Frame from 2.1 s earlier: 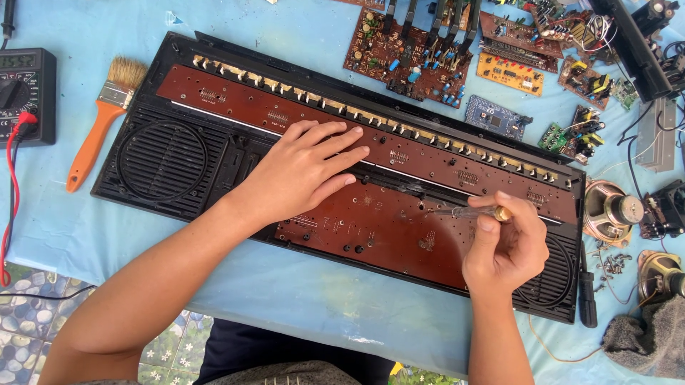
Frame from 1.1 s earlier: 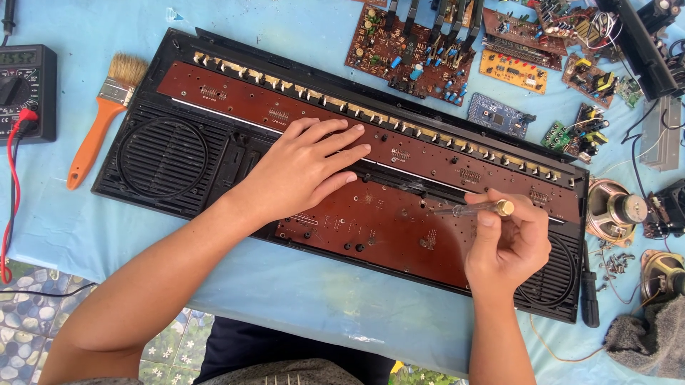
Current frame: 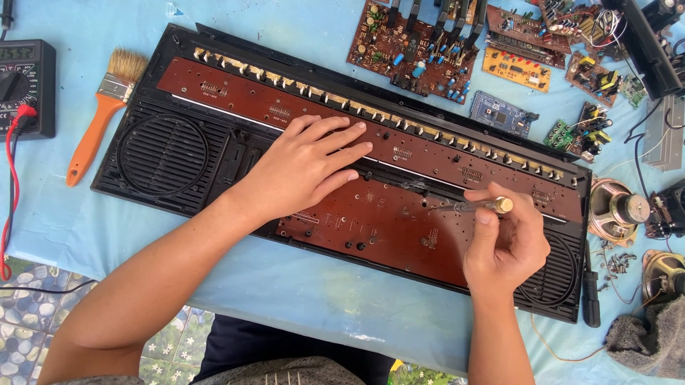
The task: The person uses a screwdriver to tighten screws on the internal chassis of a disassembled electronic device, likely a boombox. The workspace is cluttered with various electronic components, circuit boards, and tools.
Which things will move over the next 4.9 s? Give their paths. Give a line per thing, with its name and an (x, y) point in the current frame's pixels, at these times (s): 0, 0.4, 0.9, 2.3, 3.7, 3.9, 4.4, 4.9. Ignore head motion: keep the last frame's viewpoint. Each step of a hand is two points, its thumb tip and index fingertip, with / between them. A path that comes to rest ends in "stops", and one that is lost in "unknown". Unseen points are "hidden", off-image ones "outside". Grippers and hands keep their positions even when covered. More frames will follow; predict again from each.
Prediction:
right hand: (482, 206)/(489, 194) (466, 209)/(486, 205) (470, 206)/(490, 208) (475, 206)/(481, 205) (480, 207)/(470, 192) (491, 213)/(482, 195) (479, 206)/(467, 193) (478, 210)/(468, 195)

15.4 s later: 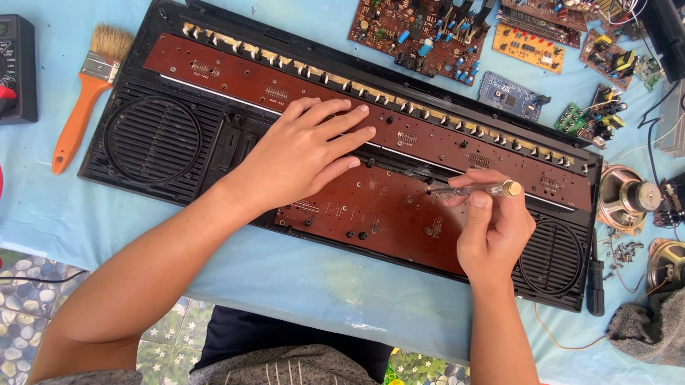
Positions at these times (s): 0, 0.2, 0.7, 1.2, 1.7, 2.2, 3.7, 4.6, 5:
clear screwdriver with gold cap: (475, 190) (483, 191) (473, 188) (486, 193) (485, 193) (492, 198) (492, 184) (664, 240) (638, 237)
right hand: (486, 195)/(472, 178) (492, 195)/(477, 178) (487, 192)/(471, 177) (499, 196)/(483, 181) (497, 195)/(480, 182) (501, 201)/(485, 184) (493, 185)/(485, 184) (667, 255)/(660, 252) (627, 267)/(627, 260)

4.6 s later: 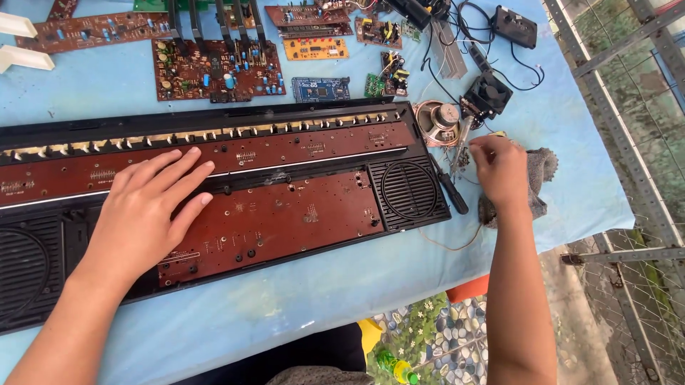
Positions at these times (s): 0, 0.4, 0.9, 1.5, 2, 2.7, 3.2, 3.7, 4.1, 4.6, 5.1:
clear screwdriver with gold cap: (471, 137) (458, 143) (458, 143) (458, 143) (458, 143) (458, 143) (458, 143) (458, 143) (458, 143) (458, 143) hidden
black-handled screwdriver: (448, 186) (448, 186) (446, 184) (414, 143) (282, 94) (277, 104) (283, 96) (266, 103) (278, 84) (313, 86) (336, 92)
left hand: (205, 198)/(211, 165) (204, 197)/(210, 164) (202, 200)/(208, 165) (195, 201)/(194, 163) (193, 201)/(194, 169) (193, 201)/(193, 168) (193, 201)/(193, 167) (191, 202)/(193, 169) (191, 201)/(194, 170) (191, 201)/(194, 169) (198, 203)/(196, 172)
right hand: (476, 146)/(472, 146) (464, 167)/(462, 162) (447, 188)/(455, 190) (405, 140)/(412, 139) (282, 81)/(283, 52) (273, 89)/(279, 80) (282, 69)/(289, 61) (254, 82)/(275, 80) (274, 55)/(292, 57) (311, 53)/(329, 58) (337, 68)/(354, 66)

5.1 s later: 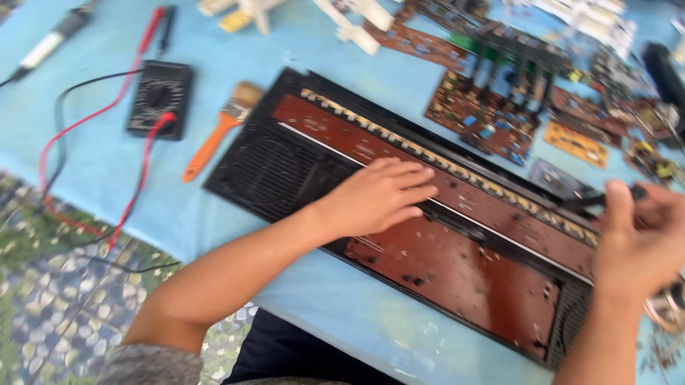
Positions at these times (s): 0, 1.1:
black-handled screwdriver: (594, 200) (593, 215)
right hand: (619, 183)/(640, 192) (630, 200)/(623, 227)

